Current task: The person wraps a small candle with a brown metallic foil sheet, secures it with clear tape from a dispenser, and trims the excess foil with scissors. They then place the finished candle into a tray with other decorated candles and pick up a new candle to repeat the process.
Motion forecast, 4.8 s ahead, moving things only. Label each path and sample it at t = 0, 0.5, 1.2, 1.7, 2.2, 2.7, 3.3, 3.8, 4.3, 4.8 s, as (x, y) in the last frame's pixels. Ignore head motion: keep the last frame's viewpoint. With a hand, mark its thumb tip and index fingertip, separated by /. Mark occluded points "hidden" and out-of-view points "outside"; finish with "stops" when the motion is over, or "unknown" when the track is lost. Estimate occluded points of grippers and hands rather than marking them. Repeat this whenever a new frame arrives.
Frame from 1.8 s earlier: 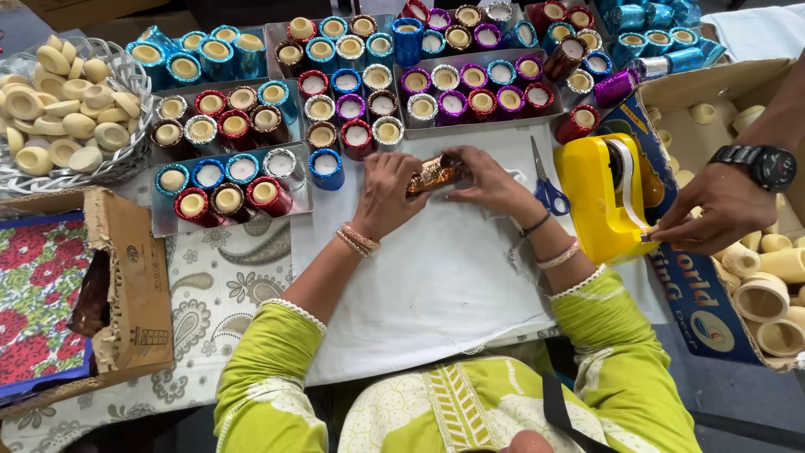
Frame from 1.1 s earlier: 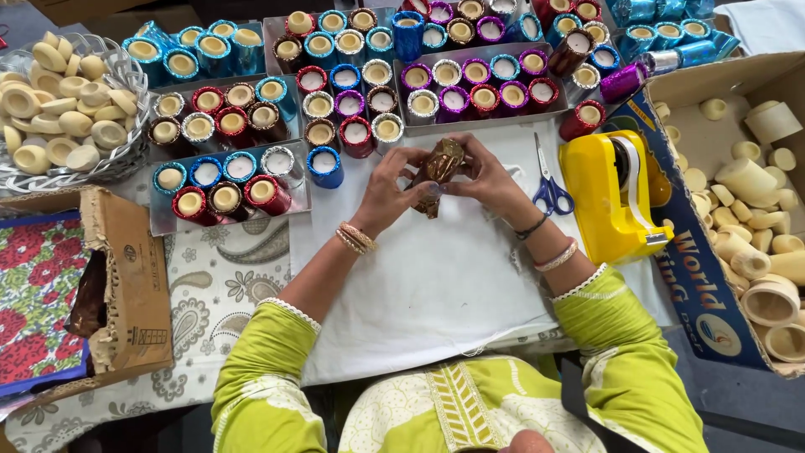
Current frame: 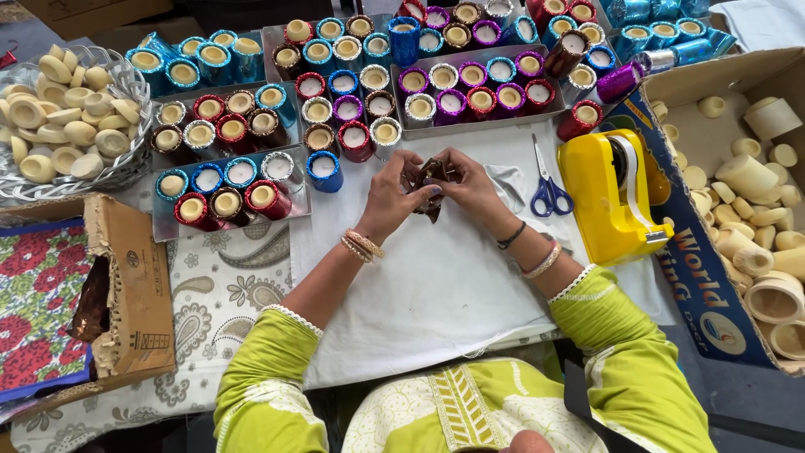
left hand: (438, 188)/(419, 162) (432, 182)/(416, 162) (423, 177)/(419, 166) (423, 177)/(416, 165) (425, 174)/(419, 165) (419, 174)/(411, 164) (421, 190)/(409, 181) (423, 185)/(421, 179) (427, 203)/(425, 186) (429, 201)/(425, 187)
right hand: (429, 184)/(432, 168) (437, 181)/(444, 159) (433, 181)/(433, 162) (433, 183)/(444, 156) (431, 187)/(431, 170) (434, 189)/(434, 164) (432, 185)/(433, 158) (432, 184)/(426, 155) (436, 183)/(424, 160) (431, 176)/(432, 170)

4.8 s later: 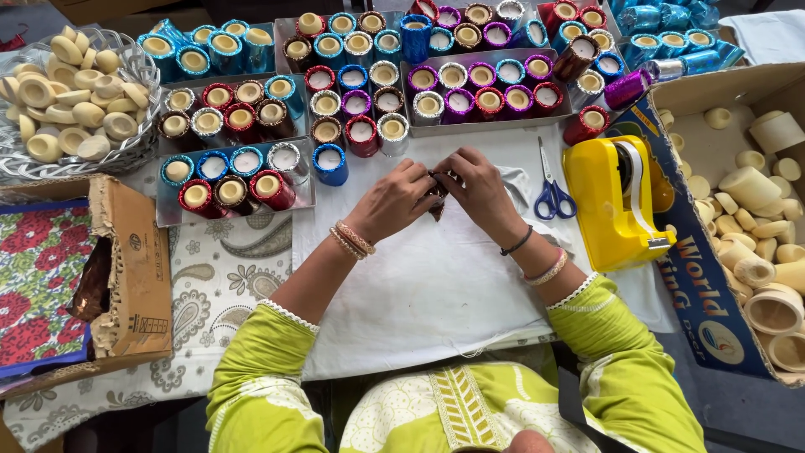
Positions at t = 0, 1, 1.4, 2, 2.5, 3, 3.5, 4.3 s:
candle wrapped in brown foil: (436, 193) (438, 194) (435, 196) (437, 197) (439, 194) (440, 196) (439, 192) (428, 175)
left hand: (436, 199)/(432, 185) (437, 200)/(433, 186) (440, 200)/(432, 172) (438, 202)/(435, 177) (439, 204)/(437, 183) (438, 203)/(437, 192) (434, 205)/(437, 189) (417, 167)/(409, 152)
right hand: (439, 174)/(441, 169) (439, 174)/(435, 167) (446, 192)/(433, 178) (453, 204)/(436, 188) (460, 189)/(443, 179) (447, 184)/(446, 176) (454, 171)/(455, 165) (456, 165)/(449, 158)

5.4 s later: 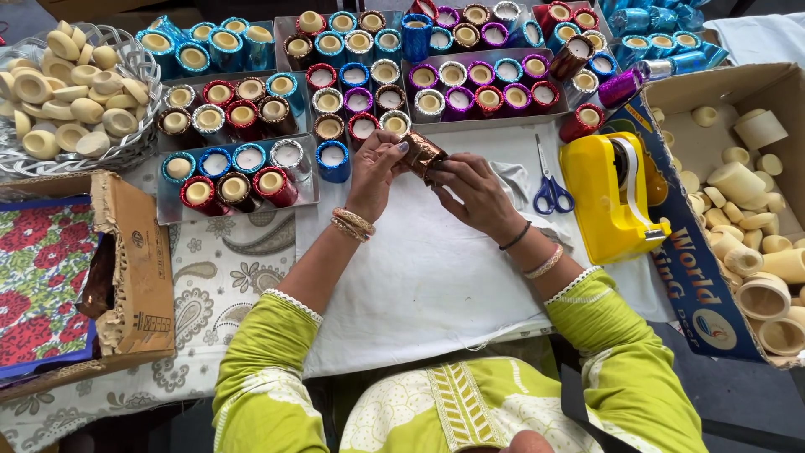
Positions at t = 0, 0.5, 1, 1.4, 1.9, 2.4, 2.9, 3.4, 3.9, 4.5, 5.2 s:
candle wrapped in brown foil: (423, 155) (430, 156) (424, 154) (425, 153) (432, 157) (433, 158) (433, 164) (437, 181) (434, 184) (438, 183) (442, 182)
blue-handled scissors: (547, 181) (547, 181) (547, 181) (547, 181) (547, 181) (540, 148) (544, 183) stops
left hand: (400, 146)/(397, 139) (400, 145)/(397, 140) (399, 145)/(396, 142) (402, 146)/(399, 142) (402, 146)/(399, 141) (406, 148)/(401, 146) (430, 167)/(418, 152) (440, 197)/(440, 176) (440, 199)/(435, 171) (438, 199)/(442, 181) (440, 196)/(439, 184)
right hand: (437, 190)/(434, 176) (436, 186)/(442, 177) (431, 187)/(435, 163) (427, 190)/(439, 159) (455, 161)/(467, 144) (533, 176)/(529, 160) (441, 179)/(447, 152) (448, 167)/(444, 157) (444, 177)/(444, 166) (467, 168)/(462, 150) (661, 211)/(657, 217)

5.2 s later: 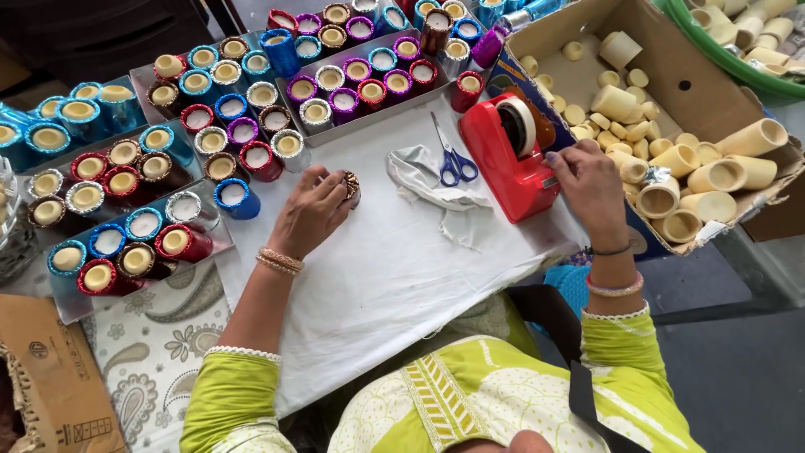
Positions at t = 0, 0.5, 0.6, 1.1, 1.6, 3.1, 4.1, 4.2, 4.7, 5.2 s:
strip of clear tape: hidden hidden (540, 158) (541, 155) (541, 154) (550, 183) (551, 185) (548, 195) (455, 203) (340, 178)
right hand: (552, 154)/(552, 161) (546, 164)/(550, 166) (547, 165)/(550, 166) (550, 168)/(550, 164) (552, 170)/(552, 165) (554, 198)/(565, 188) (554, 198)/(551, 200) (546, 208)/(543, 207) (460, 200)/(464, 196) (344, 176)/(345, 173)

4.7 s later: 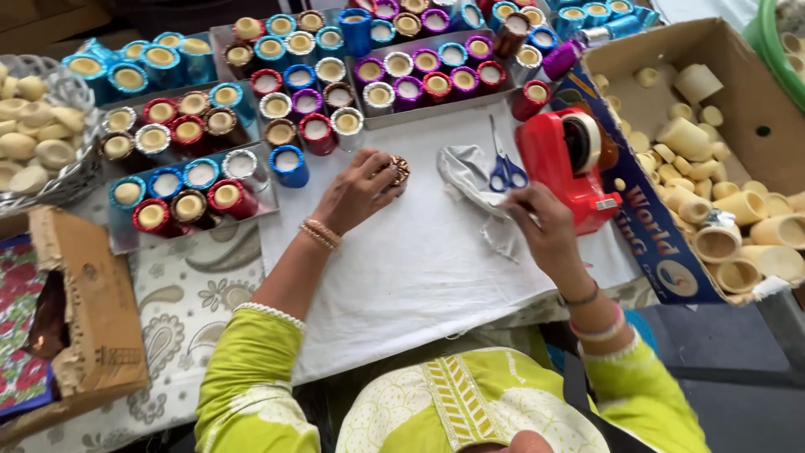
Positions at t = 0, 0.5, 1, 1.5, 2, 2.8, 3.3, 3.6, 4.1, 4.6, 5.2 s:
candle wrapped in brown foil: (396, 171) (391, 175) (395, 176) (400, 170) (394, 175) (397, 172) (397, 169) (381, 158) (379, 162) stops
blue-handled scissors: (502, 161) (502, 161) (502, 161) (502, 161) (502, 161) (502, 161) (502, 161) (500, 147) (500, 145) (487, 140) (430, 186)
strip of clear tape: (503, 205) (391, 163) (392, 167) (397, 165) hidden hidden hidden hidden hidden hidden hidden
left hand: (396, 189)/(396, 175) (401, 189)/(394, 180) (400, 191)/(391, 183) (399, 186)/(392, 179) (378, 174)/(375, 154) (397, 184)/(394, 161) (402, 186)/(393, 167) (395, 170)/(375, 157) (395, 175)/(373, 156) (392, 176)/(378, 152) (388, 173)/(372, 160)
right hand: (510, 204)/(514, 200) (396, 162)/(396, 160) (397, 167)/(394, 158) (398, 159)/(394, 151) (398, 158)/(395, 152) (411, 165)/(394, 152) (481, 144)/(488, 137) (501, 168)/(498, 147) (503, 165)/(506, 129) (480, 171)/(477, 129) (431, 215)/(425, 204)

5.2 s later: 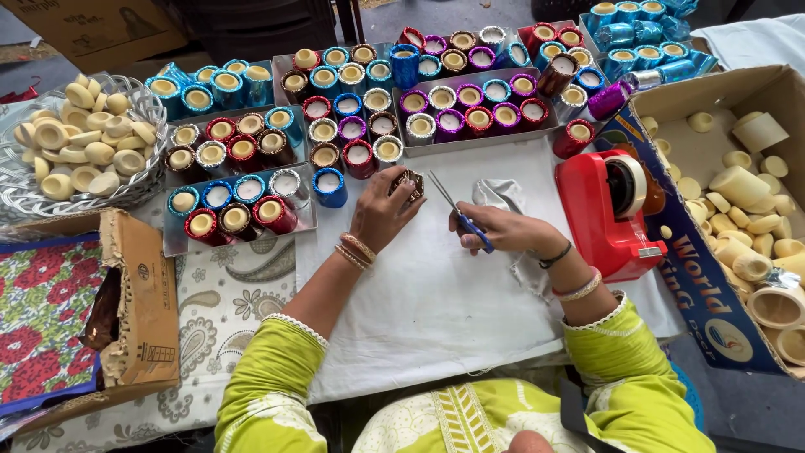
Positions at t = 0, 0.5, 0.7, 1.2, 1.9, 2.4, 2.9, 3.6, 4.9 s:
candle wrapped in brown foil: (409, 186) (414, 191) (415, 190) (417, 190) (420, 197) (421, 199) (413, 190) (441, 172) (431, 195)
blue-handled scissors: (460, 215) (446, 209) (446, 206) (453, 202) (538, 186) (539, 190) (532, 188) stops
left hand: (422, 200)/(408, 186) (427, 205)/(415, 193) (427, 205)/(415, 193) (428, 204)/(414, 194) (429, 209)/(432, 185) (428, 217)/(418, 194) (401, 178)/(393, 171) (426, 190)/(419, 165) (422, 212)/(425, 177)
right hand: (459, 243)/(455, 231) (439, 242)/(449, 223) (438, 241)/(451, 223) (441, 234)/(458, 216) (524, 210)/(544, 178) (525, 209)/(547, 177) (528, 206)/(541, 178) (435, 198)/(443, 146) (442, 209)/(424, 183)

